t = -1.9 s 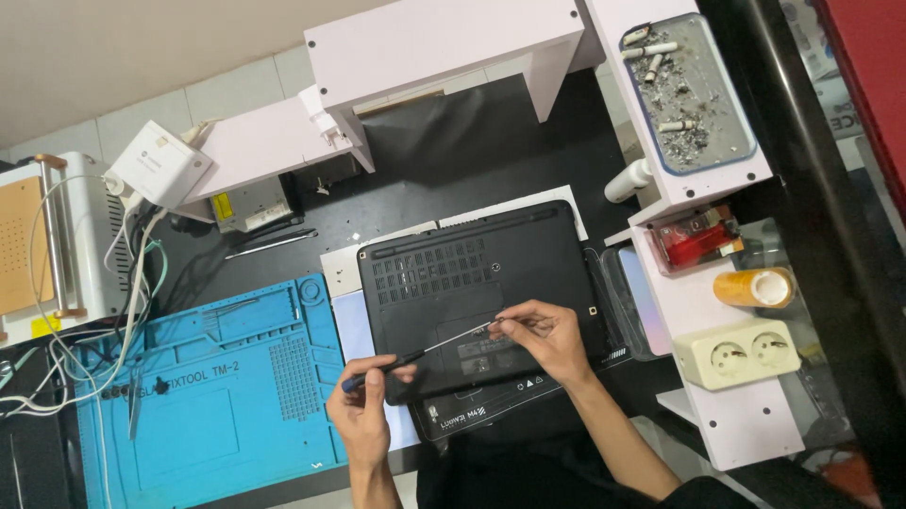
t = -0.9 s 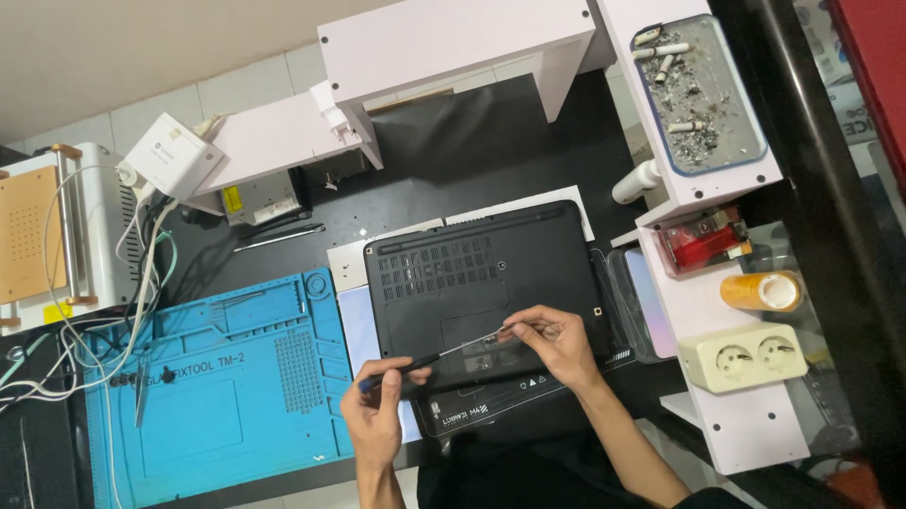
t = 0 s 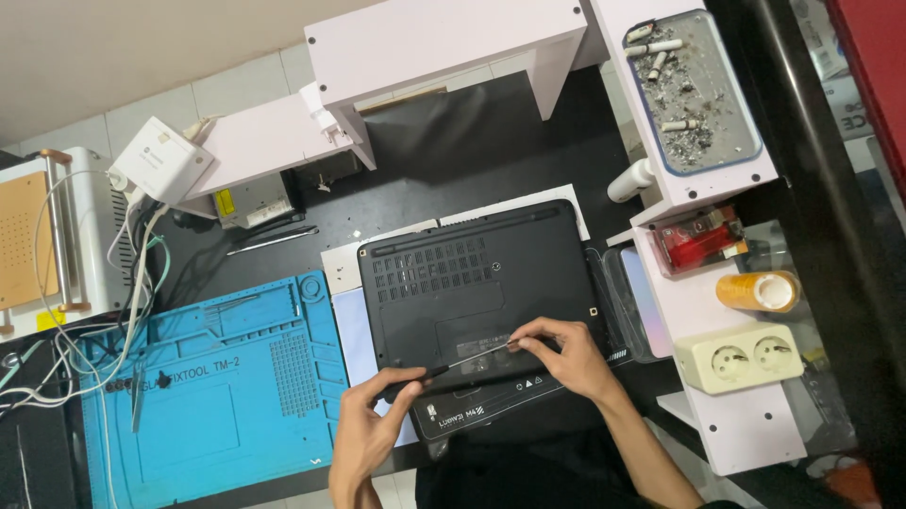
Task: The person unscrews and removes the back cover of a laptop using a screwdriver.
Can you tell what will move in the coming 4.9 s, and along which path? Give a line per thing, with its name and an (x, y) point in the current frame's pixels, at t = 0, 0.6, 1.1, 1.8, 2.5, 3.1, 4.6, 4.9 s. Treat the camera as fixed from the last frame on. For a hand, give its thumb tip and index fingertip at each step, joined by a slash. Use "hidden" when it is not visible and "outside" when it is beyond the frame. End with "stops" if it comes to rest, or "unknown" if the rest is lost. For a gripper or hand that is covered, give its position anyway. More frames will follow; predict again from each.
dark-handled screwdriver: (439, 370) (393, 337) (404, 316) (419, 299) (432, 293) hidden hidden hidden
left hand: (419, 384)/(422, 372) (387, 354)/(380, 347) (401, 327)/(391, 326) (409, 325)/(408, 300) (404, 324)/(412, 298) (419, 319)/(422, 299) (417, 309)/(416, 292) (425, 317)/(428, 299)
right hand: (521, 342)/(513, 339) (483, 339)/(476, 302) (482, 339)/(473, 311) (481, 337)/(474, 312) (482, 336)/(475, 312) (456, 335)/(449, 299) stops

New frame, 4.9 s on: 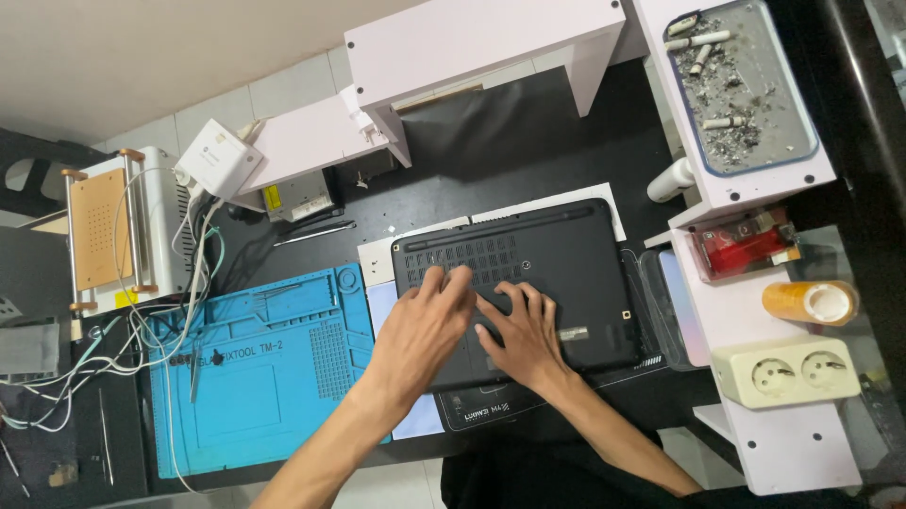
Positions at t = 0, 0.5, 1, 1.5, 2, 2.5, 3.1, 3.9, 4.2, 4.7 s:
left hand: (445, 314)/(448, 297) (453, 316)/(459, 290) (438, 314)/(451, 284) (435, 303)/(435, 287) (438, 299)/(441, 277) (442, 298)/(440, 286) (437, 303)/(443, 281) (434, 300)/(436, 285) (441, 302)/(445, 284) (436, 305)/(435, 294)

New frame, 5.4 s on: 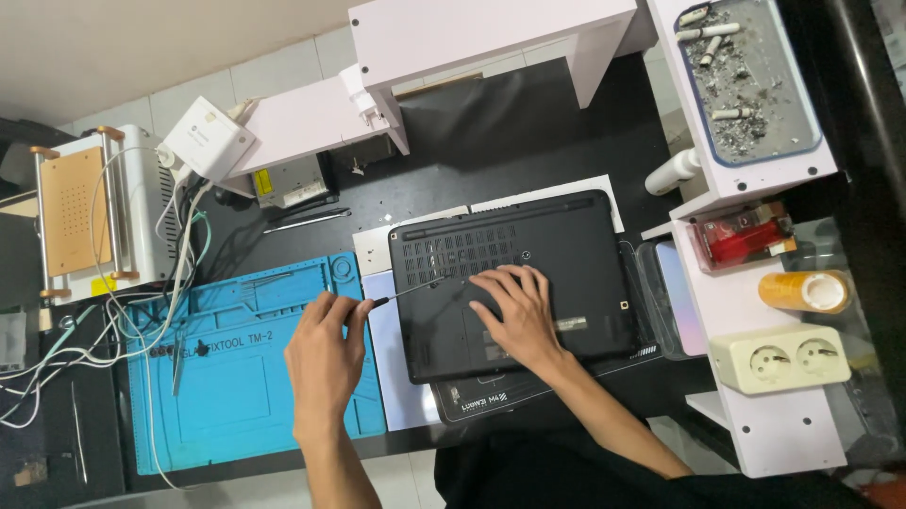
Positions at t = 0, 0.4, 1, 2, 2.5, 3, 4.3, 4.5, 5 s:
dark-handled screwdriver: (379, 301) (424, 328) (438, 332) (446, 331) (438, 332) (435, 330) (417, 336) (420, 335) (432, 341)
left hand: (369, 304)/(357, 314) (410, 341)/(417, 349) (419, 340)/(423, 346) (430, 336)/(432, 345) (423, 338)/(427, 344) (420, 336)/(424, 344) (401, 344)/(401, 347) (407, 346)/(404, 348) (419, 349)/(414, 352)
right hand: (474, 307)/(474, 281) (463, 283)/(462, 281) (507, 269)/(508, 262) (498, 280)/(499, 268) (452, 234)/(449, 226) (395, 206)/(385, 196) (486, 258)/(485, 264) (495, 273)/(493, 272) (505, 288)/(505, 282)

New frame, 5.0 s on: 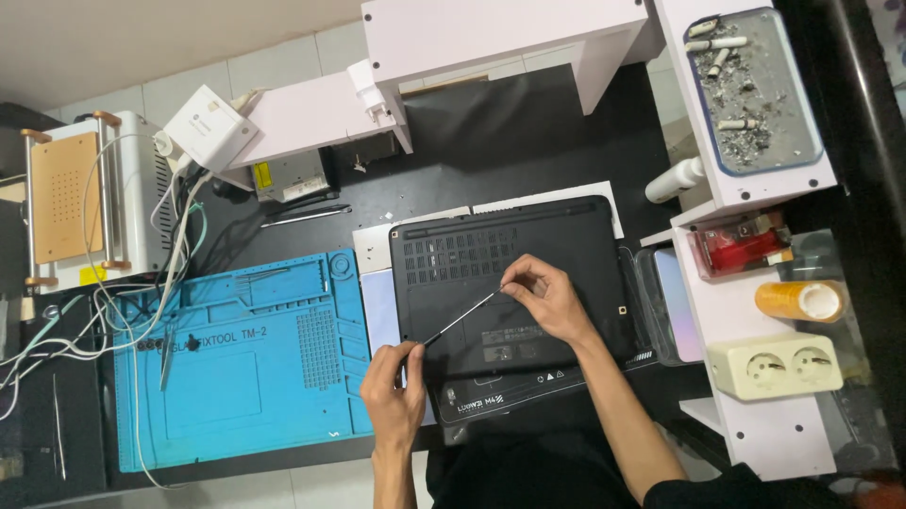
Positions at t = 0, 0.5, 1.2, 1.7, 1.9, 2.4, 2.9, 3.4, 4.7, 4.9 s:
dark-handled screwdriver: (432, 339) (417, 334) (416, 294) (435, 285) (447, 282) (464, 279) (457, 283) (459, 281) (459, 282) (441, 279)
left hand: (418, 347)/(413, 349) (403, 341)/(397, 336) (411, 301)/(402, 298) (421, 301)/(426, 289) (431, 308)/(447, 276) (440, 304)/(461, 274) (443, 302)/(447, 272) (442, 299)/(446, 278) (441, 294)/(442, 277) (423, 293)/(427, 274)
right hand: (505, 289)/(505, 283) (495, 298)/(497, 294) (485, 298)/(480, 278) (482, 301)/(475, 284) (482, 302)/(474, 283) (480, 302)/(474, 283) (482, 303)/(475, 283) (481, 303)/(473, 285) (482, 317)/(474, 289) (481, 319)/(473, 289)

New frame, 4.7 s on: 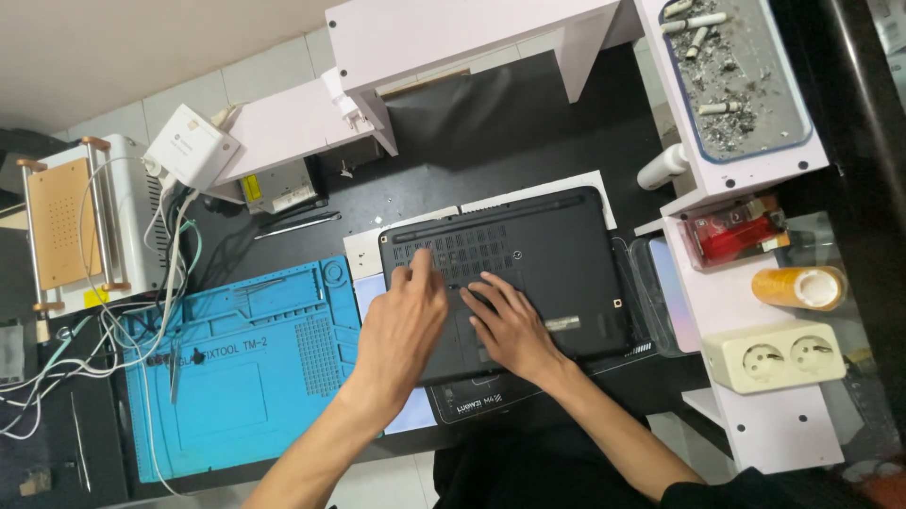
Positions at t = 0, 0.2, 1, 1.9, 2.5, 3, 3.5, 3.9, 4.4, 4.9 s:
dark-handled screwdriver: (443, 288) (424, 287) (334, 324) (302, 293) (310, 282) (313, 296) (389, 322) (394, 323) (415, 329) (382, 357)
left hand: (426, 301)/(425, 284) (407, 302)/(409, 282) (329, 338)/(333, 339) (292, 307)/(291, 300) (304, 294)/(302, 287) (298, 308)/(300, 300) (358, 326)/(366, 322) (360, 328)/(370, 322) (380, 340)/(390, 331) (358, 369)/(362, 360)
right hand: (474, 319)/(465, 291) (474, 320)/(463, 291) (449, 347)/(426, 308) (450, 341)/(436, 301) (451, 342)/(438, 302) (452, 341)/(440, 298) (471, 312)/(469, 293) (478, 308)/(478, 300) (497, 297)/(493, 294) (461, 336)/(460, 332)

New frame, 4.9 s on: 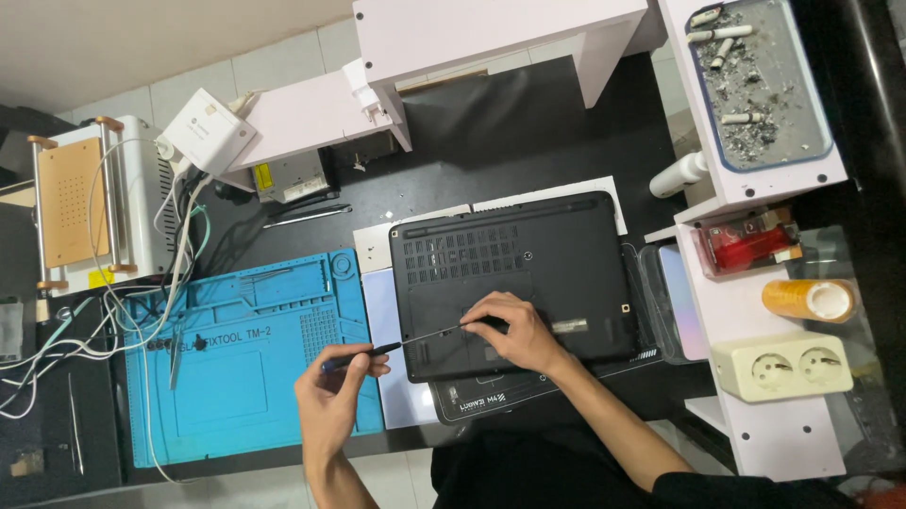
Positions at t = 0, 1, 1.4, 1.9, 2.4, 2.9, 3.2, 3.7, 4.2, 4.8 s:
dark-handled screwdriver: (391, 346) (378, 313) (378, 318) (379, 295) (385, 292) (393, 287) (397, 290) (401, 289) (397, 286) (393, 287)
left hand: (366, 356)/(370, 348) (373, 318)/(367, 315) (384, 325)/(387, 311) (374, 297)/(365, 294) (384, 301)/(375, 287) (389, 305)/(387, 281) (380, 310)/(386, 284) (397, 303)/(390, 283) (381, 306)/(384, 285) (375, 302)/(374, 290)
right hand: (469, 330)/(469, 325) (466, 342)/(457, 319) (466, 341)/(457, 318) (465, 340)/(456, 317) (465, 340)/(457, 317) (463, 339)/(457, 317) (465, 340)/(457, 317) (466, 338)/(458, 315) (465, 339)/(457, 316) (449, 332)/(437, 295)

